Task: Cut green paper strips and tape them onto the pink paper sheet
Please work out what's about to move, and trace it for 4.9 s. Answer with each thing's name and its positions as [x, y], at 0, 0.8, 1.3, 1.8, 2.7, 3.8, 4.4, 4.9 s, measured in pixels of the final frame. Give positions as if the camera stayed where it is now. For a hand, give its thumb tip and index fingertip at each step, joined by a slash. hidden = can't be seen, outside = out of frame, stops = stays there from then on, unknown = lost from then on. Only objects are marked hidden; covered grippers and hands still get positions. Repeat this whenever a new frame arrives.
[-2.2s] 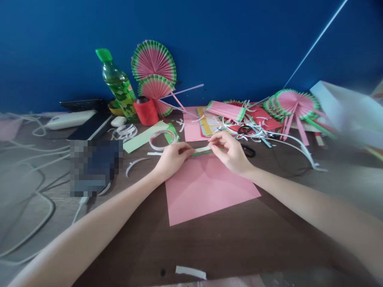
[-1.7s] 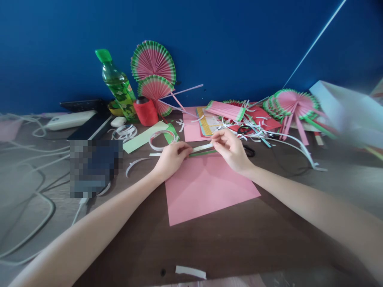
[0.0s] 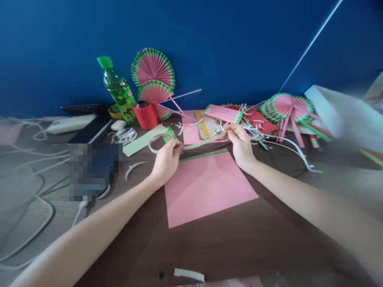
thin pale green paper strip: [202, 144] [203, 152] [198, 144] [195, 150] [196, 149] [205, 135] [212, 141] [203, 146]
left hand: [181, 147]/[183, 151] [194, 158]/[196, 159] [194, 156]/[199, 156] [196, 160]/[200, 159] [196, 159]/[200, 158] [182, 151]/[190, 145] [195, 155]/[198, 140] [191, 156]/[195, 144]
right hand: [228, 132]/[225, 130] [205, 153]/[200, 153] [204, 154]/[197, 152] [202, 156]/[197, 157] [206, 154]/[201, 156] [232, 130]/[227, 125] [204, 148]/[194, 150] [203, 150]/[200, 154]

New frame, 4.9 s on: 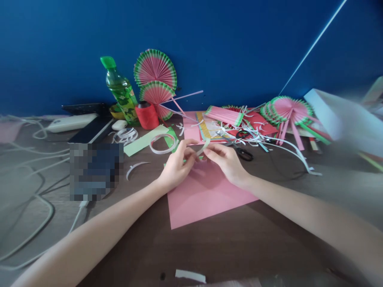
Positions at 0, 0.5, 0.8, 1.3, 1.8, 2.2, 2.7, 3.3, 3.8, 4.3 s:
thin pale green paper strip: [205, 147] [210, 148] [211, 147] [203, 138] [210, 141] stops
left hand: [193, 157]/[197, 145] [193, 154]/[195, 156] [192, 156]/[199, 160] stops
right hand: [205, 151]/[202, 155] [206, 153]/[208, 156] [205, 155]/[208, 157] [204, 159]/[204, 160] stops

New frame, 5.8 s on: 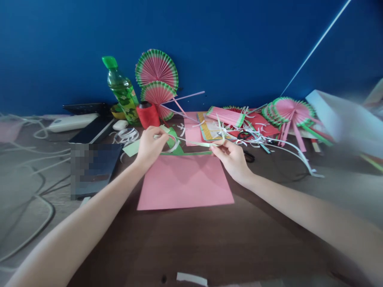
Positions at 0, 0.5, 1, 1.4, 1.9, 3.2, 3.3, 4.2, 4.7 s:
pink paper sheet: [186, 180] [193, 183] [193, 183] [193, 183] [193, 183] [200, 191] stops
thin pale green paper strip: [209, 144] [212, 142] [205, 149] [207, 152] [207, 151] [203, 172] [204, 171] [196, 160] [195, 162]
left hand: [166, 137]/[169, 141] [148, 130]/[149, 134] [185, 144]/[187, 147] [199, 157]/[202, 159] [201, 160]/[197, 161] [183, 175]/[183, 176] [184, 175]/[185, 176] [170, 166]/[169, 166] [167, 168]/[166, 167]
right hand: [211, 147]/[211, 148] [216, 143]/[217, 145] [208, 152]/[208, 153] [205, 157]/[205, 159] [205, 155]/[203, 158] [216, 172]/[216, 173] [218, 170]/[218, 171] [217, 155]/[217, 156] [217, 159]/[217, 159]

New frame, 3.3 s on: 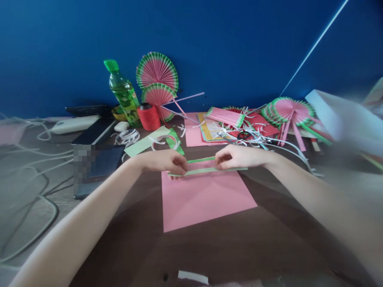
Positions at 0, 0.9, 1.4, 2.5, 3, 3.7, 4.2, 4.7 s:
thin pale green paper strip: [205, 171] [196, 160] [196, 162] stops
left hand: [185, 175]/[185, 176] [170, 166]/[170, 166] [168, 168]/[167, 167] [169, 170]/[166, 169] [170, 169]/[166, 169] [168, 169]/[161, 169] [166, 170]/[159, 169] [172, 159]/[167, 162]
right hand: [218, 170]/[219, 170] [217, 155]/[217, 156] [217, 159]/[217, 159] stops

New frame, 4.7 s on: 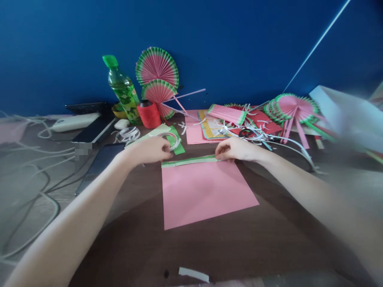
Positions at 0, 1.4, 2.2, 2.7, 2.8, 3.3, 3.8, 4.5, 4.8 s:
left hand: [172, 157]/[167, 160] [200, 171]/[208, 157] [201, 172]/[209, 157] [202, 172]/[209, 157] [202, 172]/[209, 157] [202, 173]/[208, 158] [184, 150]/[194, 138] [191, 176]/[196, 159] [179, 178]/[183, 164]
right hand: [217, 159]/[218, 159] [217, 157]/[218, 157] [221, 157]/[224, 155] [229, 153]/[235, 151] [225, 149]/[232, 148] [225, 156]/[237, 151] [218, 156]/[216, 154] [205, 169]/[198, 160] [221, 169]/[212, 162]

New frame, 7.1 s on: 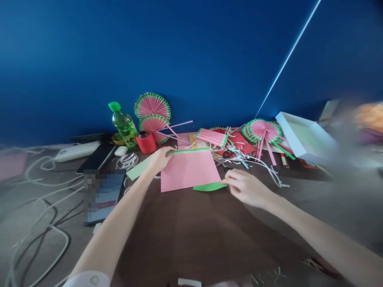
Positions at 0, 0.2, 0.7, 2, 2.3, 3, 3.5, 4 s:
bright green paper piece: [210, 187] [238, 183] [191, 158] [173, 156] [168, 153] [164, 150] [167, 150] [167, 151]
black-handled scissors: [227, 168] [227, 168] hidden [220, 148] [209, 148] [203, 156] [196, 162] [197, 163]
left hand: [172, 155]/[176, 151] [172, 152]/[175, 149] [195, 163]/[195, 161] [176, 157]/[174, 153] [172, 154]/[169, 150] [168, 151]/[166, 147] [170, 151]/[168, 148] [171, 152]/[169, 149]
right hand: [231, 183]/[223, 186] [245, 163]/[242, 166] [201, 161]/[201, 162] [226, 152]/[221, 144] [212, 155]/[204, 149] [201, 163]/[198, 160] [195, 172]/[192, 167] [196, 173]/[193, 167]

